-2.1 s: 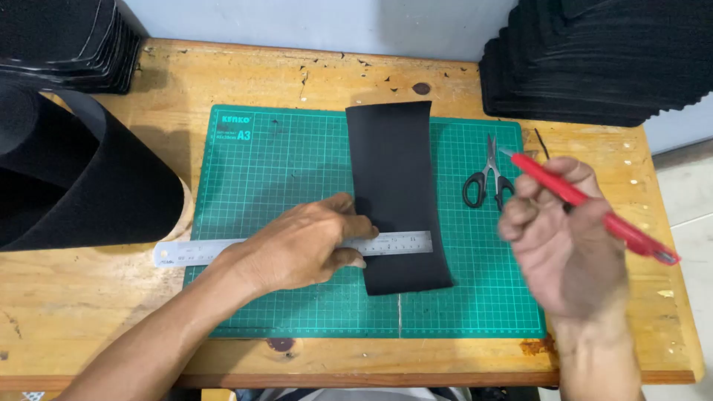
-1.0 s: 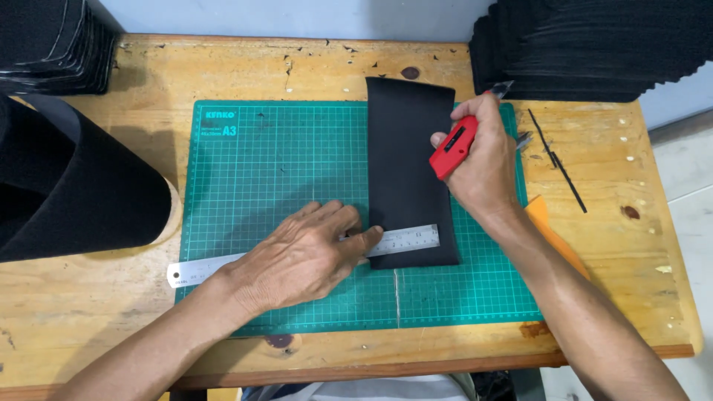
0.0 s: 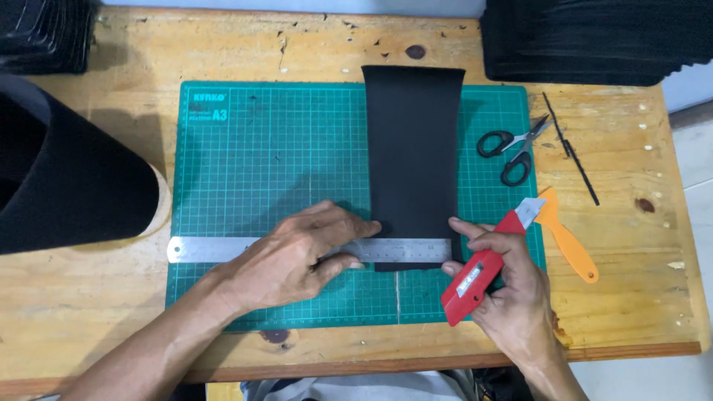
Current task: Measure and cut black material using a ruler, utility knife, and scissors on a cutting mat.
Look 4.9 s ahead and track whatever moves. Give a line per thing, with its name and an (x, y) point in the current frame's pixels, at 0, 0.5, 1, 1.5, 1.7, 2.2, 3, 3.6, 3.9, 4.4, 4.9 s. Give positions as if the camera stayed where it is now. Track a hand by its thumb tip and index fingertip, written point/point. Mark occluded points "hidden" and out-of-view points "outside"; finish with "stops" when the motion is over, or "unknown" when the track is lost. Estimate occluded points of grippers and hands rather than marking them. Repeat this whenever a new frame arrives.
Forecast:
steel ruler: (310, 250) (311, 253) (312, 266) stops
left hand: (360, 263)/(381, 226) (356, 265)/(375, 249) (358, 272)/(377, 254) (357, 274)/(376, 257) (359, 273)/(378, 258) (361, 275)/(378, 258) (361, 274)/(382, 263) (357, 270)/(381, 259) (358, 269)/(380, 260) (362, 274)/(375, 264) (364, 273)/(371, 267)
right hand: (443, 271)/(473, 252) (442, 271)/(469, 254) (451, 287)/(468, 253) (451, 287)/(465, 258) (446, 282)/(465, 256) (448, 279)/(467, 253) (447, 275)/(467, 250) (457, 266)/(481, 252) (454, 274)/(472, 247) stops

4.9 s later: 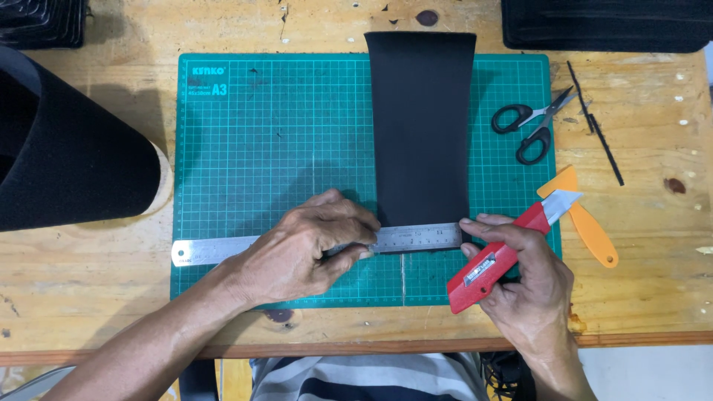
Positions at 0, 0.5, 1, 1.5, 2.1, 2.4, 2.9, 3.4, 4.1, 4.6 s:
red utility knife: (507, 251) (505, 250) (505, 251) (502, 253) (498, 253) (500, 255) (500, 252) (507, 254) (601, 290) (555, 323)
left hand: (369, 254)/(376, 248) (367, 253)/(377, 247) (367, 253)/(374, 248) (366, 253)/(374, 253) (368, 237)/(386, 246) (403, 240)/(430, 244) (371, 247)/(395, 238) (361, 243)/(413, 253) (409, 260)/(452, 244) (430, 255)/(440, 256)
right hand: (460, 258)/(483, 234) (460, 254)/(479, 232) (461, 264)/(482, 231) (459, 256)/(475, 232) (466, 255)/(473, 230) (465, 251)/(472, 231) (465, 255)/(475, 227) (460, 257)/(488, 235) (654, 321)/(586, 260) (518, 287)/(517, 266)

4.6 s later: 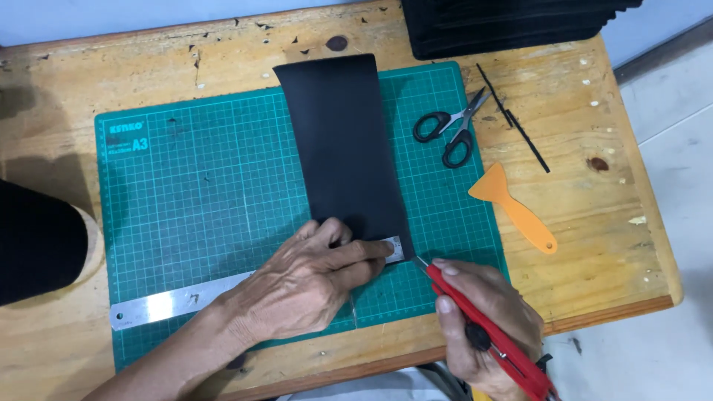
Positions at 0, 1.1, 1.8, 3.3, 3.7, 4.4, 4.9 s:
red utility knife: (483, 325) (471, 316) (435, 324) (444, 323) (439, 322) (463, 326) (444, 293)
left hand: (364, 275)/(379, 273) (351, 269)/(397, 257) (362, 270)/(397, 260) (362, 271)/(397, 258) (362, 271)/(395, 258) (362, 272)/(394, 258) (323, 276)/(334, 267)
right hand: (445, 295)/(444, 273) (423, 280)/(430, 266) (407, 290)/(409, 280) (416, 286)/(422, 284) (408, 287)/(415, 280) (441, 292)/(453, 282) (436, 269)/(411, 248)

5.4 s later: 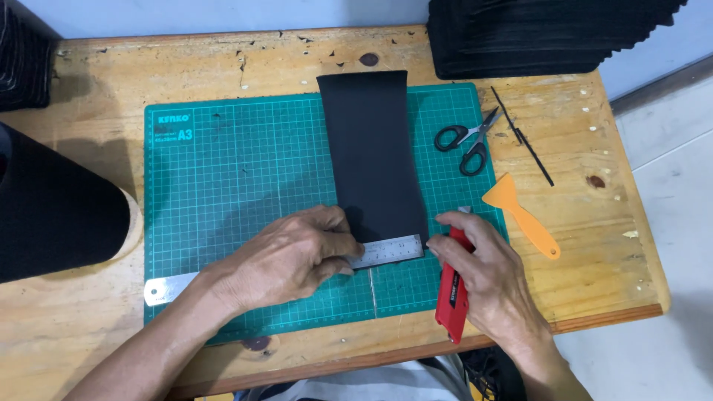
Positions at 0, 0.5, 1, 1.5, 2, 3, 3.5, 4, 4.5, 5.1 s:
black material strip: (371, 169) (371, 169) (371, 169) (376, 161) (381, 175) (391, 187) (382, 187) (384, 186) (382, 182) (377, 176)
steel ruler: (285, 268) (285, 266) (284, 250) (270, 195) (261, 186) (257, 206) (272, 248) (277, 247) (279, 239) (292, 253)
red utility knife: (455, 278) (452, 287) (465, 306) (366, 340) (527, 264) (459, 170) (472, 203) (529, 323) (450, 325) (508, 309)
left hand: (346, 266)/(362, 260) (322, 269)/(334, 236) (322, 241)/(321, 248) (289, 187)/(294, 196) (278, 181)/(283, 188) (286, 204)/(305, 192) (324, 245)/(348, 217) (334, 248)/(351, 220) (333, 253)/(352, 216) (339, 252)/(367, 224)
right hand: (445, 252)/(433, 242) (446, 254)/(431, 243) (455, 257)/(435, 238) (378, 277)/(381, 276) (516, 218)/(543, 232) (470, 140)/(467, 134) (455, 169)/(482, 166) (483, 276)/(478, 249) (450, 261)/(433, 268) (454, 266)/(469, 260)

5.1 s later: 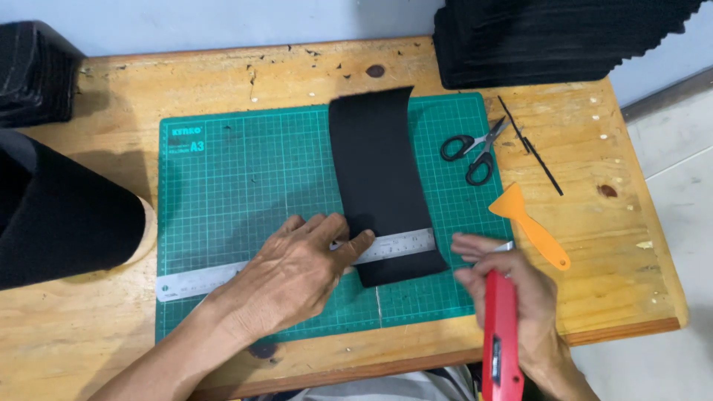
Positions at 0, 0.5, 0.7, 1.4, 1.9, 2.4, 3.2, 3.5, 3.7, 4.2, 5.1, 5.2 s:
black material strip: (380, 187) (383, 188) (383, 190) (379, 188) (382, 181) (381, 177) (376, 177) (377, 175) (375, 175) (372, 172) stops
steel ruler: (296, 263) (309, 269) (311, 280) (315, 284) (315, 272) (314, 272) (311, 273) (305, 265) (306, 264) (312, 261) stops
red utility knife: (501, 329) (486, 337) (464, 328) (451, 321) (494, 301) (493, 213) stops
left hand: (342, 262)/(370, 235) (339, 272)/(374, 241) (344, 281)/(379, 251) (368, 268)/(363, 211) (364, 253)/(353, 191) (362, 253)/(355, 189) (362, 255)/(357, 190) (362, 254)/(356, 189) (363, 254)/(361, 192) (348, 269)/(364, 248) (354, 262)/(370, 232) (353, 263)/(368, 235)
right hand: (458, 277)/(472, 272) (433, 288)/(464, 278) (434, 286)/(458, 280) (433, 281)/(446, 272) (484, 243)/(502, 235) (529, 216)/(497, 164) (448, 276)/(407, 227) (422, 266)/(419, 233) (431, 262)/(423, 237) (439, 251)/(436, 233) (443, 243)/(430, 221) (444, 243)/(430, 222)

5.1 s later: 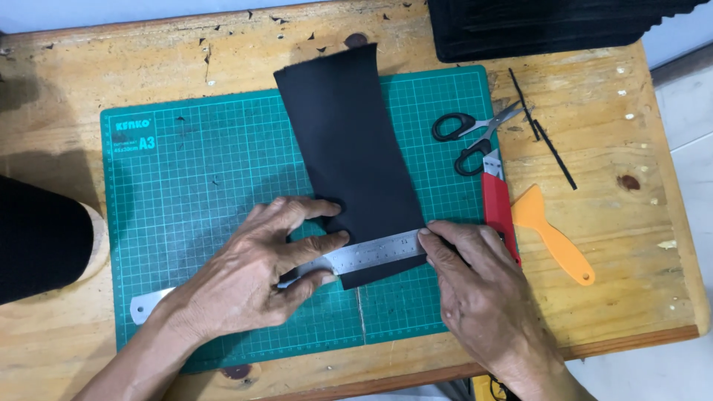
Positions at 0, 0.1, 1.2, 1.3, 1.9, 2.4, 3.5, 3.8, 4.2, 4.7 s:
steel ruler: (281, 275) (281, 274) (288, 289) (289, 289) (282, 284) (283, 286) (290, 287) stops
left hand: (330, 278)/(349, 243) (329, 279)/(347, 247) (337, 282)/(350, 266) (339, 283)/(351, 264) (332, 283)/(346, 258) (328, 287)/(348, 263) (324, 289)/(348, 257) stops
right hand: (433, 254)/(419, 229) (435, 254)/(419, 230) (434, 264)/(438, 245) (435, 264)/(436, 245) (431, 262)/(431, 248) (428, 263)/(433, 247) (437, 264)/(439, 246) (439, 265)/(441, 245) (438, 267)/(441, 239) (434, 263)/(434, 241)

